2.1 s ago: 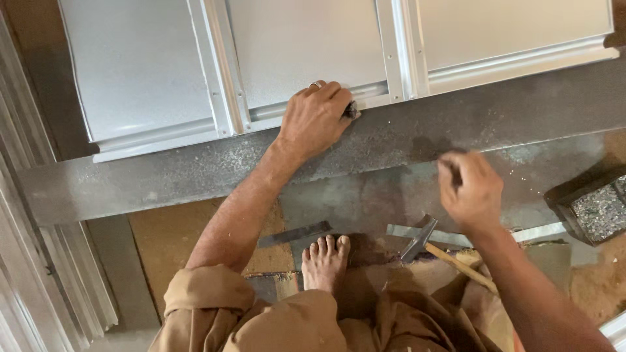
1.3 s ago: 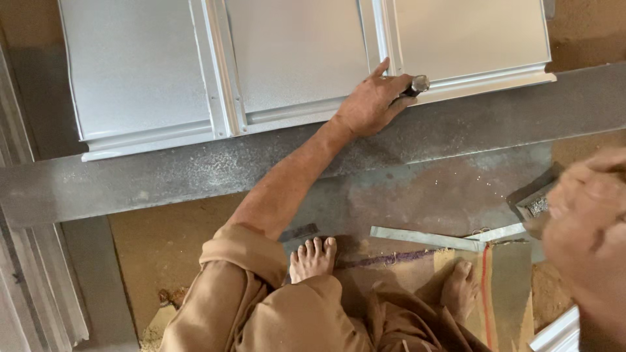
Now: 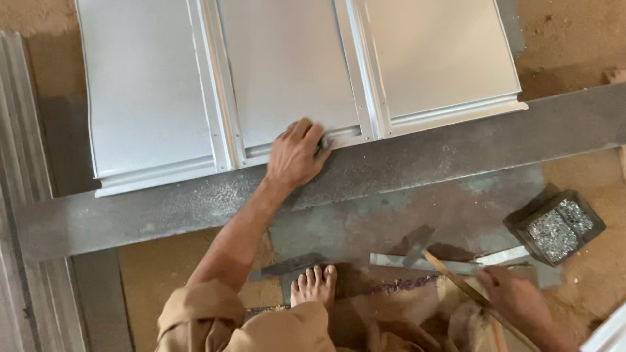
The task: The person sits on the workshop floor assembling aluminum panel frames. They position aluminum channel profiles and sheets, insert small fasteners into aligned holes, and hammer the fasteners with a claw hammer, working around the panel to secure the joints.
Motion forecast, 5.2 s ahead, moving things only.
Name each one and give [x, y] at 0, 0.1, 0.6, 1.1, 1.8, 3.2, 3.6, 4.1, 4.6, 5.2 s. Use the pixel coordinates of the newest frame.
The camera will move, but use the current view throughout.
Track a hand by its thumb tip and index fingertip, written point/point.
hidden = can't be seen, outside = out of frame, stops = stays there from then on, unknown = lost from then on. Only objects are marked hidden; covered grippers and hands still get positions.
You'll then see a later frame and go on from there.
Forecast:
ribbed aluminum panel: [291, 68] [302, 60] [339, 108] [333, 174] [335, 197] [329, 207] stops
wooden-handled hammer: [458, 280] [461, 277] [461, 277] [461, 277] [461, 277] [462, 319] [446, 188] [532, 177] [476, 184] [470, 242]
short steel punch: [322, 145] [299, 158] [312, 251] [327, 242] [361, 220] [356, 148] [380, 138] [395, 142] [386, 142] [365, 129]
left hand: [330, 145]/[318, 137] [306, 155]/[291, 146] [307, 228]/[302, 231] [335, 217]/[356, 201] [345, 230]/[370, 207] [368, 144]/[367, 146] [389, 145]/[384, 137] [403, 151]/[396, 140] [391, 144]/[387, 133] [368, 131]/[370, 126]
right hand: [486, 275]/[490, 272] [530, 255]/[537, 253] [558, 228]/[557, 227] outside [416, 177]/[425, 165] [482, 342]/[498, 328] [455, 212]/[465, 219] [521, 204]/[515, 218] [492, 208]/[496, 222] [564, 205]/[552, 217]

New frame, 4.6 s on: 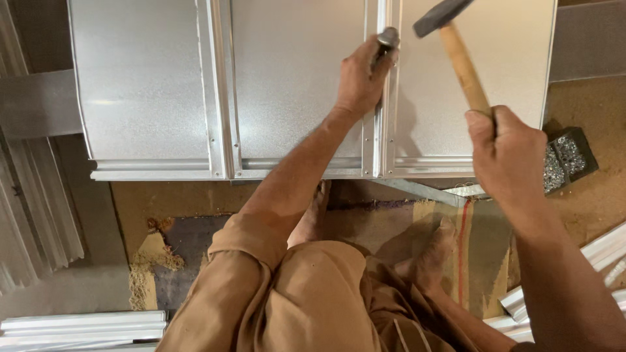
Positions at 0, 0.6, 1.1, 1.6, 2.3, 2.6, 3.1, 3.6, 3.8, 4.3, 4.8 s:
ribbed aluminum panel: [303, 78] [303, 78] [303, 78] [310, 94] [351, 48] [303, 92] [313, 94] [305, 85] stops
wooden-handled hammer: [469, 80] [453, 152] [443, 195] [420, 231] [416, 231] [416, 231] [411, 229] [407, 97] [408, 90] [484, 83] [535, 151]
short steel punch: [384, 44] [363, 26] [361, 47] [315, 179] [318, 180] [320, 180] [321, 182] [321, 175] [326, 78] [378, 59] [384, 57]
left hand: [389, 46]/[388, 34] [366, 27]/[370, 23] [381, 51]/[374, 43] [303, 163]/[324, 149] unknown
right hand: [482, 116]/[485, 135] [560, 107]/[544, 127] [454, 218]/[471, 231] [444, 221]/[435, 210] [371, 50]/[381, 39] [406, 170]/[421, 149] [424, 237]/[436, 231] [420, 122]/[436, 130] [424, 115]/[437, 125] [456, 117]/[468, 134] [528, 117]/[526, 128]

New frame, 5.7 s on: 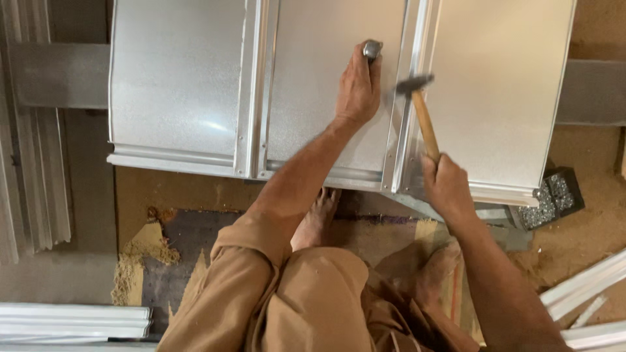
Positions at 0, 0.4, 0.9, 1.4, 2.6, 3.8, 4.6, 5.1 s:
ribbed aluminum panel: [335, 83] [342, 79] [416, 97] [391, 100] [382, 122] [382, 122] [390, 114] [303, 130]
wooden-handled hammer: [425, 127] [406, 258] [403, 235] [404, 237] [405, 246] [496, 122] [402, 253] [386, 248]
short steel punch: [371, 53] [239, 101] [328, 154] hidden [324, 183] [319, 68] [322, 192] [348, 166]
left hand: [376, 57]/[373, 46] [264, 96]/[251, 73] [347, 164]/[330, 127] [326, 148]/[333, 148] [333, 184]/[321, 176] [323, 69]/[325, 63] [316, 188]/[316, 179] [317, 149]/[325, 145]
right hand: [433, 153]/[442, 168] [421, 267]/[431, 276] [401, 232]/[397, 225] [374, 170]/[370, 166] [413, 258]/[422, 247] [474, 136]/[474, 137] [423, 247]/[417, 237] [361, 202]/[366, 205]

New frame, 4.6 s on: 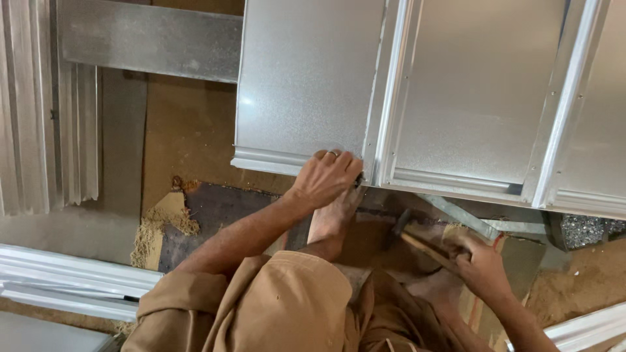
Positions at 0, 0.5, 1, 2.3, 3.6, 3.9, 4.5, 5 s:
ribbed aluminum panel: [469, 93] [422, 76] [221, 38] [435, 101] [435, 101] [495, 104] [411, 93] [391, 87]
wooden-handled hammer: [435, 254] [428, 247] [428, 247] [422, 98] [405, 129] [467, 287] [428, 270] [428, 270]
short steel punch: [358, 180] [406, 150] [483, 82] [342, 125] [336, 34] [286, 81] [203, 157] [320, 176]
left hand: [352, 175]/[353, 165] [373, 128]/[382, 124] [429, 57]/[438, 41] [356, 129]/[350, 139] [341, 34]/[343, 32] [320, 174]/[321, 159] [232, 174]/[197, 172] [388, 202]/[414, 188]
right hand: [455, 252]/[450, 240] [397, 196]/[401, 199] [388, 63]/[391, 59] [431, 127]/[445, 131] [423, 160]/[433, 177] [493, 308]/[508, 317] [450, 244]/[441, 241] [450, 250]/[443, 243]

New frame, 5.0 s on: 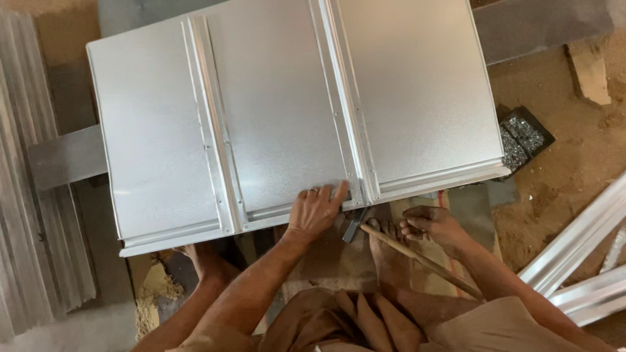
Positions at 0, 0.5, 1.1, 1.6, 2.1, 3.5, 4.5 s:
ribbed aluminum panel: [289, 108] [268, 98] [268, 95] [290, 120] [286, 123] stops
wooden-handled hammer: [411, 253] [411, 253] [411, 253] [395, 245] [389, 90] [363, 87] [364, 232]
short steel punch: [227, 194] [336, 162] [338, 137] [318, 92] [307, 68] [313, 52] [318, 218]
left hand: [331, 199]/[343, 178] [299, 179]/[330, 150] [295, 153]/[334, 121] [324, 211]/[338, 195] [313, 66]/[316, 65] [310, 44]/[316, 42] [301, 210]/[325, 192]
right hand: [413, 220]/[408, 216] [399, 121]/[403, 114] [367, 81]/[381, 68] [406, 258]/[415, 249] [402, 120]/[415, 118] [399, 126]/[410, 132] [401, 188]/[400, 193]

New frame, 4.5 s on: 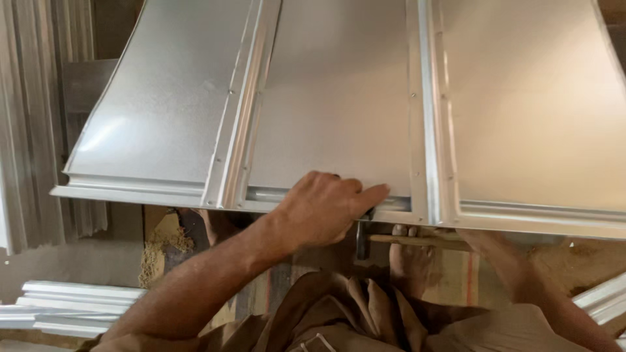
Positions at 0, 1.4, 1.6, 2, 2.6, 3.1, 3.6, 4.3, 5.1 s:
ribbed aluminum panel: [342, 103] [354, 101] [352, 107] [352, 107] [352, 107] [352, 107] [358, 109] [356, 92] [361, 105]
wooden-handled hammer: [416, 242] [431, 269] [467, 117] [459, 66] [467, 57] [438, 94] [382, 263] [345, 250] [345, 250]
short steel punch: [367, 213] hidden hidden [369, 109] [412, 55] [375, 25] [341, 74] [270, 174] [291, 209]
left hand: [350, 200]/[381, 187] [357, 210]/[377, 199] [357, 219]/[371, 206] [385, 107]/[381, 120] [421, 53]/[417, 42] [385, 20]/[387, 21] [251, 205]/[255, 173] [240, 180]/[263, 162] [267, 202]/[281, 187]
right hand: [442, 197]/[437, 202] [461, 275]/[456, 263] [473, 155]/[480, 154] [468, 112]/[479, 115] [496, 124]/[509, 140] [455, 148]/[461, 157] [404, 261]/[417, 267] [371, 149]/[377, 145] [355, 171]/[362, 151]

